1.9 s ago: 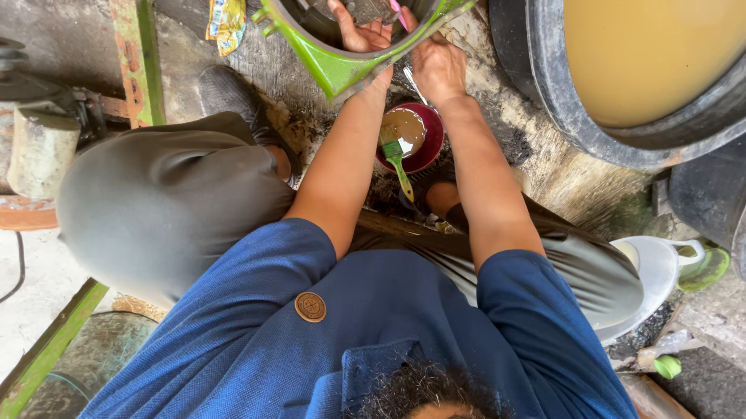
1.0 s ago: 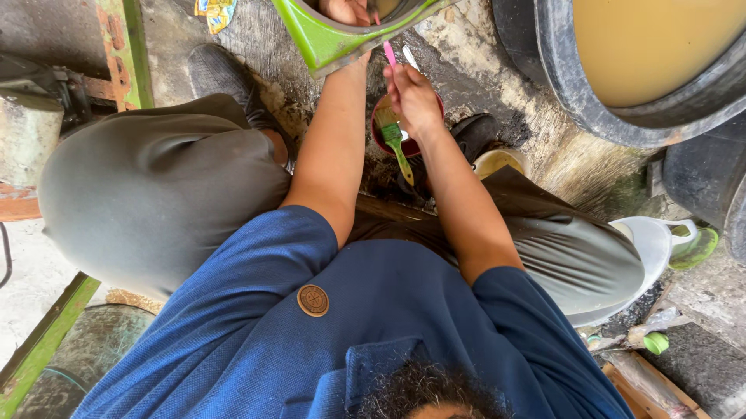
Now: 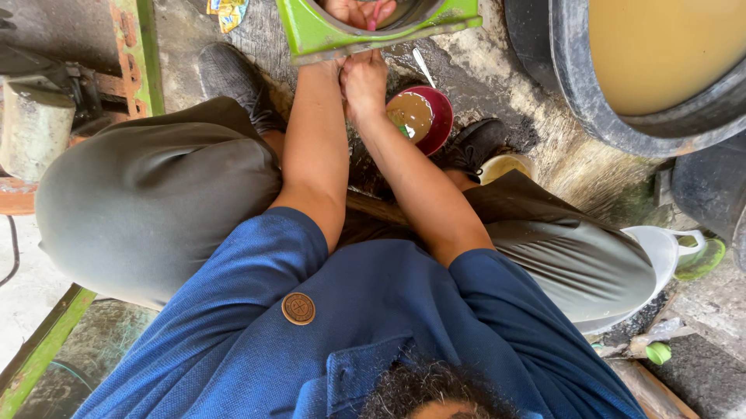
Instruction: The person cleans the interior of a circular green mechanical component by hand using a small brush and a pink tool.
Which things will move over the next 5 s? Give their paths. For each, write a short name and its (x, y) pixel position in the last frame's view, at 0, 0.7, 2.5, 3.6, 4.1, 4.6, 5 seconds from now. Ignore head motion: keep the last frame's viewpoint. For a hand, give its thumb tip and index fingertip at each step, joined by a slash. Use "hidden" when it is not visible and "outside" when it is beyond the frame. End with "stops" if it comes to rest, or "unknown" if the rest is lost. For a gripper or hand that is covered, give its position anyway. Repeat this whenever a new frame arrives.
green circular machine housing: (373, 16) (368, 10) (364, 22) hidden hidden hidden (342, 4)
pink toothbrush: (373, 20) (369, 21) (378, 16) (367, 18) (362, 21) (390, 45) (381, 46)
right hand: (353, 52)/(355, 52) (361, 51)/(352, 66) (398, 49)/(391, 35) (382, 57)/(378, 37) (389, 57)/(383, 35) (391, 64)/(392, 47) (387, 63)/(384, 59)

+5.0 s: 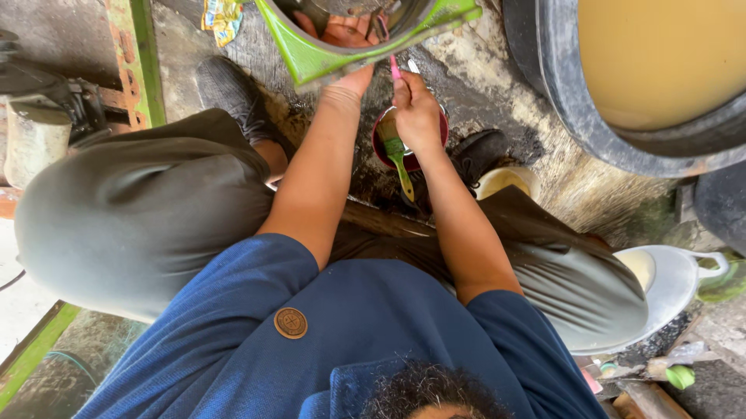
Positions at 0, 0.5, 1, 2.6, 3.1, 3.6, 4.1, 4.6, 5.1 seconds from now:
green circular machine housing: (353, 23) (364, 33) (346, 39) (345, 36) (361, 30) (379, 24) stops
pink toothbrush: (393, 63) (434, 132) (438, 110) (375, 35) (381, 44) (367, 35) (371, 31) (398, 31) (390, 32)
left hand: (294, 10)/(335, 27) (324, 14)/outside (336, 22)/(350, 19) (331, 5)/(345, 14) unknown
right hand: (398, 80)/(396, 74) (445, 139)/(447, 134) (446, 125)/(446, 123) (388, 77)/(386, 56) (403, 88)/(406, 62) (386, 68)/(385, 60) (388, 65)/(387, 64) (409, 58)/(409, 63) (396, 57)/(389, 66)

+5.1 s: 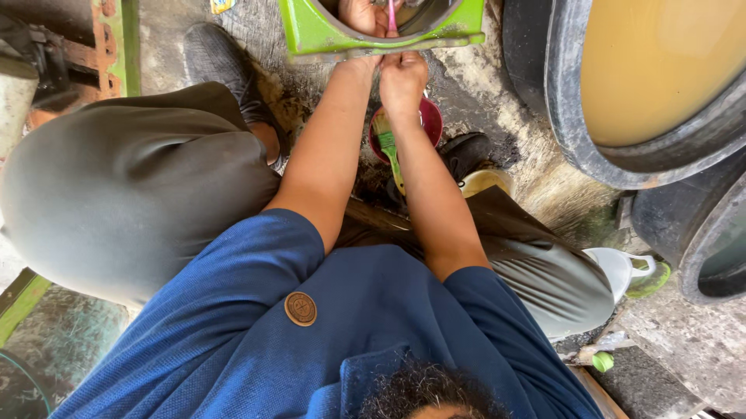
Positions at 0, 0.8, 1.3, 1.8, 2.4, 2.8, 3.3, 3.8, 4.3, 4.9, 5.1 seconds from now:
green circular machine housing: (378, 9) outside (378, 4) (376, 8) (374, 5) outside (369, 3) outside (371, 6) outside outside
pink toothbrush: (392, 21) (399, 12) (392, 22) (395, 15) (390, 15) (387, 13) (382, 19) (392, 11) (418, 46) (412, 17) outside
right hand: (395, 47)/(386, 55) (396, 51)/(386, 62) (395, 50)/(389, 62) (405, 45)/(401, 47) (392, 43)/(383, 53) (384, 40)/(379, 41) (394, 51)/(382, 71) (402, 52)/(399, 55) (419, 69)/(409, 75) (412, 27)/(401, 42) (417, 16)/(400, 35)

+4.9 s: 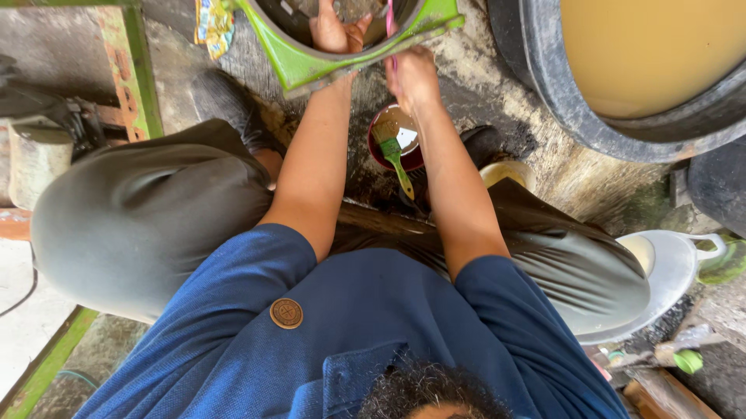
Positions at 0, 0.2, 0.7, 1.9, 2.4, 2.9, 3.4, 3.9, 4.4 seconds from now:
green circular machine housing: (344, 23) (343, 19) (342, 14) (348, 25) (354, 28) (358, 29) (357, 24) (354, 25) (350, 22)
pink toothbrush: (390, 28) (389, 11) outside (380, 41) (372, 42) (367, 28) (371, 41) (370, 39) (366, 33)
left hand: outside outside outside outside outside outside outside outside/(320, 1) outside
right hand: (392, 36)/(385, 53) (393, 26)/(382, 46) (395, 14)/(385, 33) (391, 71)/(385, 79) (374, 68)/(368, 75) (361, 47)/(361, 42) (377, 67)/(371, 70) (372, 53)/(375, 34) (372, 52)/(372, 37)

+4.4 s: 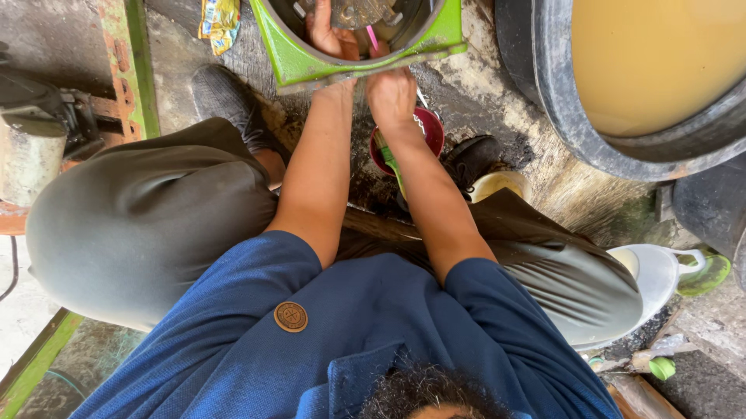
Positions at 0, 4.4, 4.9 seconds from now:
pink toothbrush: (373, 38) (385, 56) (379, 52)
right hand: (378, 58)/(379, 43) (397, 79)/(390, 76) (379, 66)/(372, 65)

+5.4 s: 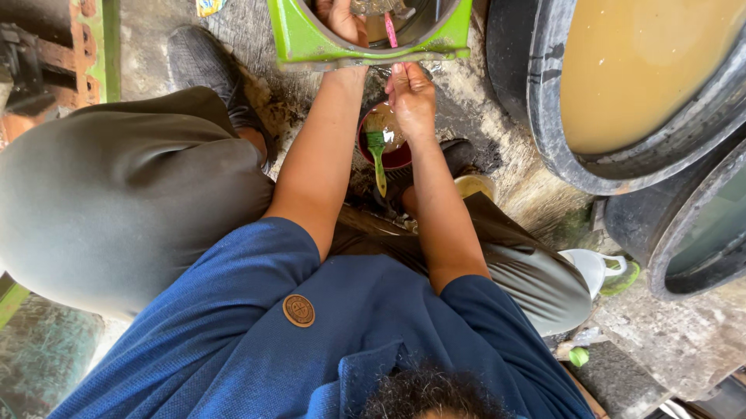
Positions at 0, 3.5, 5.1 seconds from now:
green circular machine housing: (371, 19) hidden (355, 26)
pink toothbrush: (392, 35) hidden (366, 29)
right hand: (396, 66)/(387, 74) (368, 53)/(361, 53) (376, 51)/(365, 50)

